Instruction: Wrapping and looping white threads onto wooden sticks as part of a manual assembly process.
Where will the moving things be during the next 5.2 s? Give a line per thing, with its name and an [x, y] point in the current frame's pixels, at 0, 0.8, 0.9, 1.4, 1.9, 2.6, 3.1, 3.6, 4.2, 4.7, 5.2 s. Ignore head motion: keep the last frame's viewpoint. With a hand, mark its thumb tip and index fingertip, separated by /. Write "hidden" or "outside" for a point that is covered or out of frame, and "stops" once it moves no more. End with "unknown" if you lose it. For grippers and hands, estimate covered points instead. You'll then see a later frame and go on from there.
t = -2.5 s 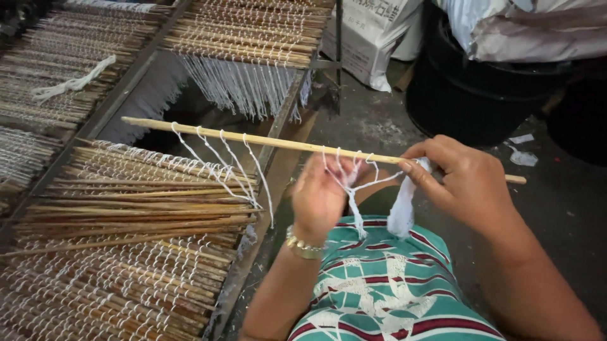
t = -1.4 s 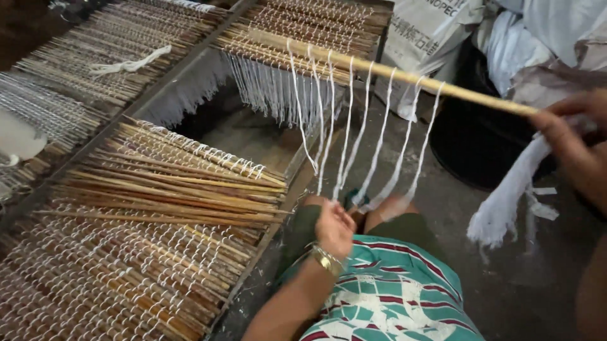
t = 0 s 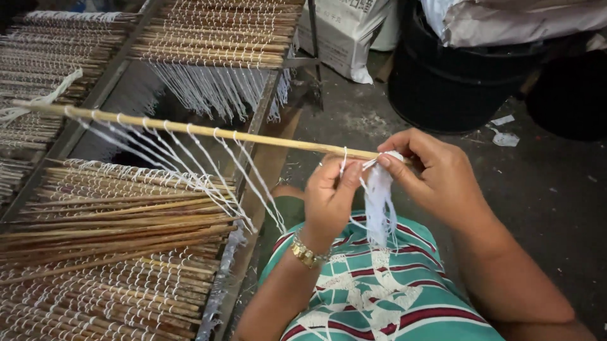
pale wooden stick with thread loops: [216, 134] [192, 127] [198, 130] [195, 128] [220, 139] [226, 136] [269, 85] [264, 53] [204, 148] [184, 138] [182, 132]
bundle of white threads: [379, 197] [374, 194] [380, 199] [362, 191] [381, 183] [357, 194] [384, 161] [405, 149] [351, 187] [345, 186] [350, 190]
left hand: [356, 166]/[365, 172] [351, 177]/[344, 144] [366, 166]/[367, 163] [364, 169]/[369, 167] [292, 160]/[306, 158] [253, 164]/[260, 154] [290, 183]/[302, 197] [324, 206]/[322, 209] [351, 158]/[358, 163] [318, 155]/[331, 162] [335, 158]/[340, 159]
right hand: [383, 159]/[382, 154] [375, 164]/[383, 157] [382, 153]/[380, 158] [378, 164]/[379, 151] [387, 159]/[386, 154] [380, 153]/[381, 150] [412, 89]/[418, 82] [421, 72]/[429, 69] [368, 153]/[371, 143] [364, 153]/[363, 143] [359, 152]/[360, 144]

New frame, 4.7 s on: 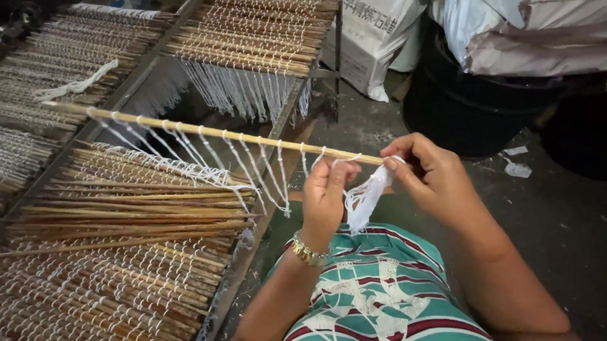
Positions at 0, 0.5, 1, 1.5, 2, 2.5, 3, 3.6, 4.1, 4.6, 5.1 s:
pale wooden stick with thread loops: [218, 133] [219, 127] [197, 130] [193, 140] [143, 160] [161, 155] [165, 140] [166, 139] [145, 140] [136, 35] [197, 52]
bundle of white threads: [368, 194] [372, 199] [376, 205] [364, 197] [562, 209] [430, 237] [399, 237] stops
left hand: [343, 162]/[355, 170] [360, 167]/[364, 169] [375, 183]/[375, 180] [334, 165]/[347, 160] [265, 165]/[277, 156] [291, 171]/[303, 163] [342, 163]/[352, 155] [324, 161]/[337, 157] [314, 161]/[324, 180] [294, 181]/[306, 201] [339, 220]/[329, 226]
right hand: [387, 165]/[387, 156] [384, 163]/[385, 156] [373, 173]/[376, 160] [384, 179]/[382, 172] [496, 186]/[483, 179] [362, 239]/[355, 235] [375, 167]/[365, 156] [368, 157]/[367, 149] [365, 154]/[351, 144] [327, 43]/[304, 29] outside

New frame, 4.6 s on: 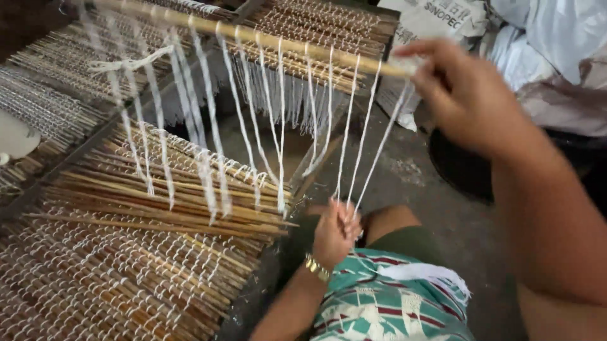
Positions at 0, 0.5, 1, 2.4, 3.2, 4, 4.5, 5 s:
pale wooden stick with thread loops: [251, 36] [272, 57] [280, 65] [298, 72] stops
brown wooden stick: hidden hidden hidden hidden [166, 166] [529, 263] [539, 263] [541, 259]
left hand: [333, 198]/[341, 221] [364, 244]/[352, 249] [362, 234]/[357, 239] [357, 235]/[357, 243] [357, 238]/[346, 243] [344, 232]/[344, 225] [383, 279]/[388, 261] [391, 266]/[400, 258]
right hand: [419, 74]/[397, 56] outside [347, 87]/[344, 84] [333, 106]/[343, 107] [244, 191]/[237, 184] [431, 255]/[436, 250] [432, 264]/[437, 260] [435, 264]/[440, 261]

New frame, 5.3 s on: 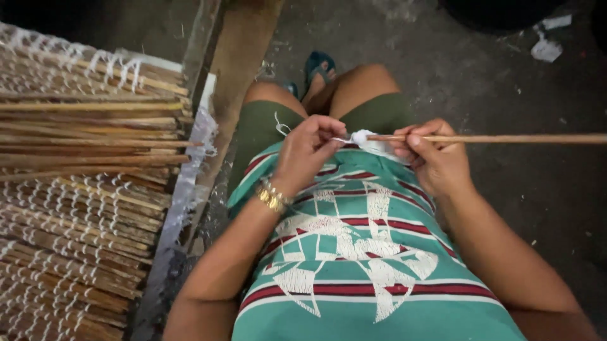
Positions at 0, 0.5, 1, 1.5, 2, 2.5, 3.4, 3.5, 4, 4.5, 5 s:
brown wooden stick: [541, 139] [578, 172] [324, 89] [329, 136] [283, 97] [284, 93] [264, 91] [262, 85] [251, 79] [299, 79] [284, 72]
bundle of white threads: [376, 145] [367, 135] [278, 130] [383, 150] [357, 149] [358, 139] [357, 139] [351, 143] [362, 144] [364, 139] [349, 131]
left hand: [340, 142]/[343, 127] [369, 129]/[373, 109] [266, 92]/[277, 75] [372, 149]/[381, 135] [359, 128]/[374, 111] [340, 132]/[350, 123] [326, 117]/[340, 118] [327, 114]/[348, 120] [357, 138]/[361, 117] [291, 99]/[305, 92] [257, 87]/[287, 113]
right hand: [412, 138]/[417, 134] [418, 136]/[433, 130] [558, 173]/[572, 156] [383, 154]/[369, 129] [418, 106]/[402, 95] [369, 121]/[380, 100] [393, 115]/[382, 104] [377, 113]/[376, 106] [380, 98]/[381, 101] [378, 104]/[398, 91] [387, 101]/[359, 68]

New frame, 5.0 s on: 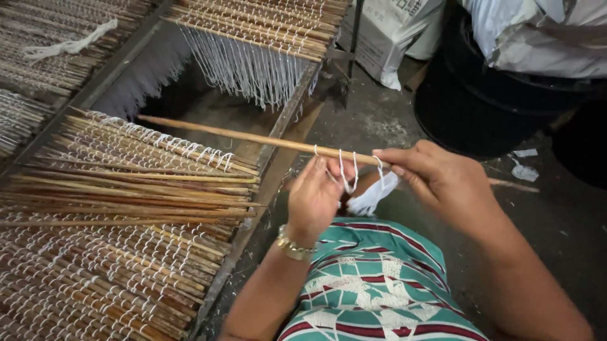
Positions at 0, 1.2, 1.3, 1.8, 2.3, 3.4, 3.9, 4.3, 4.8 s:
brown wooden stick: [337, 153] [458, 45] [482, 37] [482, 131] [459, 142] [326, 116] [329, 123] [327, 119] [338, 123]
bundle of white threads: [374, 193] [496, 168] [505, 161] [492, 185] [467, 184] [431, 197] [424, 202] stops
left hand: [319, 161]/[337, 175] [290, 161]/[306, 174] [288, 164]/[302, 170] [363, 129]/[370, 97] [372, 144]/[377, 143] [430, 180]/[433, 180] [375, 160]/[388, 163] [392, 157]/[396, 159] [378, 162]/[385, 159]
right hand: [397, 170]/[380, 152] [511, 133]/[507, 131] [513, 132]/[510, 129] [525, 144]/[525, 136] [500, 158]/[495, 140] [456, 175]/[451, 164] [452, 177]/[455, 176] [451, 174]/[448, 171] [456, 171]/[445, 159]

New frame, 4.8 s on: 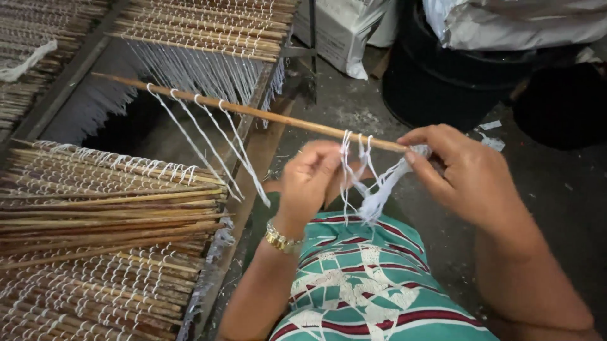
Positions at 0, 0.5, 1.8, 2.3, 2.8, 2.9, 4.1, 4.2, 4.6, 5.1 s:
brown wooden stick: [294, 122] [289, 120] [338, 102] [274, 94] [239, 97] [234, 95] [230, 100] [228, 106] [229, 114] [216, 100]
bundle of white threads: [387, 187] [381, 185] [422, 157] [398, 189] [387, 176] [377, 182] [388, 181] [391, 178] [385, 186] [366, 177]
left hand: [338, 156]/[345, 153] [326, 140]/[333, 136] [382, 147]/[395, 133] [399, 164]/[400, 163] [383, 157]/[389, 160] [367, 151]/[377, 155] [356, 158]/[355, 144] [340, 148]/[346, 146] [337, 158]/[328, 155] [300, 136]/[309, 158]
right hand: [411, 155]/[401, 145] [406, 152]/[401, 145] [452, 135]/[442, 122] [423, 153]/[418, 139] [415, 148]/[406, 142] [412, 150]/[407, 144] [399, 155]/[411, 145] [404, 153]/[401, 143] [412, 152]/[389, 137] [386, 149]/[371, 137]

